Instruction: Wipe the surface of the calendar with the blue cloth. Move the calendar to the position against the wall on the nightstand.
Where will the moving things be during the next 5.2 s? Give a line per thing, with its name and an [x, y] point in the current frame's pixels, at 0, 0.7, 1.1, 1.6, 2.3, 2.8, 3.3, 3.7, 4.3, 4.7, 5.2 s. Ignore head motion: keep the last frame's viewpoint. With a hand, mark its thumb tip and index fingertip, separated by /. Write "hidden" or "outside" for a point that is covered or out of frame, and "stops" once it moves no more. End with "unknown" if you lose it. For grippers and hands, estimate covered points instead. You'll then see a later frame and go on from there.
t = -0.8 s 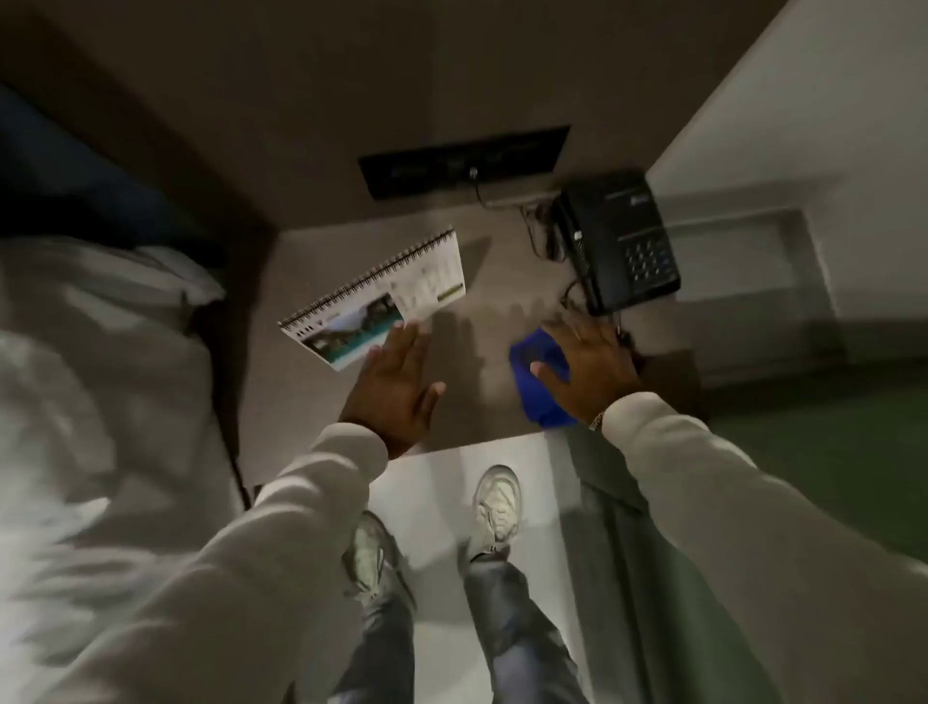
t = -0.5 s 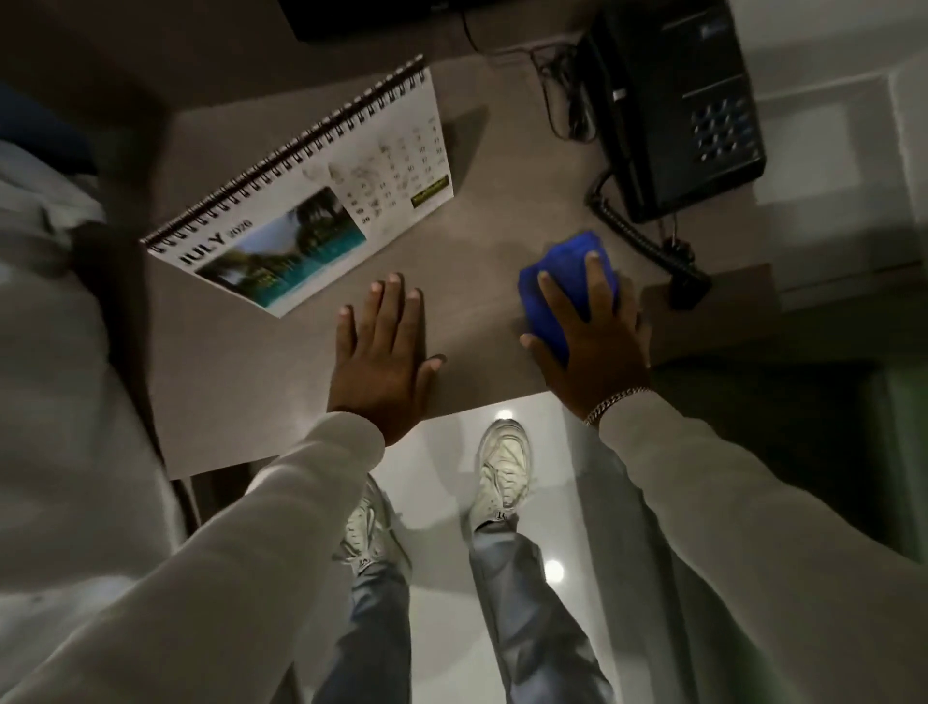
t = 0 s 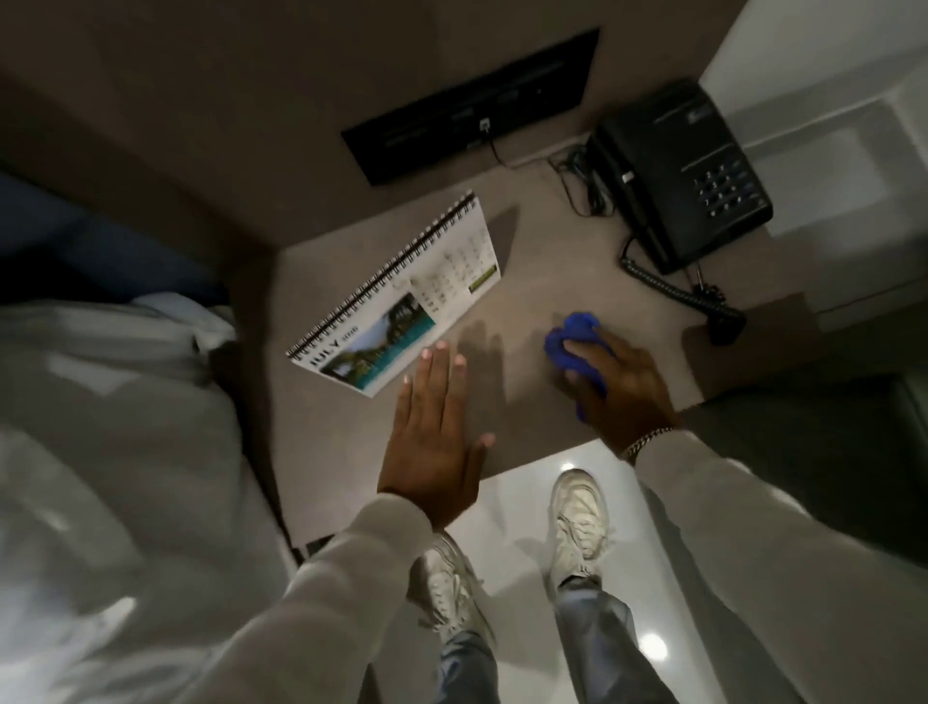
blue cloth: [579, 357] [462, 277] [398, 331] [448, 283] [477, 274] [440, 311] [432, 321] [448, 286] [547, 358] [604, 321] [598, 373]
spiral-bound desk calendar: [406, 302] [408, 296] [423, 297] [419, 305] [422, 309] [432, 307] [424, 294] [413, 293] [424, 293] [400, 309] [399, 303]
left hand: [489, 431]/[456, 360] [393, 348]/[397, 248] [394, 355]/[402, 250] [393, 342]/[401, 250] [396, 347]/[406, 253] [396, 348]/[412, 257] [389, 345]/[403, 259] [392, 350]/[407, 267] [386, 319]/[372, 256] [307, 358]/[291, 362] [250, 338]/[310, 345]
right hand: [573, 371]/[573, 344] [450, 281]/[477, 248] [358, 348]/[395, 318] [422, 296]/[447, 262] [450, 283]/[480, 257] [410, 319]/[440, 289] [406, 327]/[443, 297] [445, 287]/[477, 269] [537, 352]/[544, 320] [602, 414]/[594, 357] [481, 193]/[470, 209]

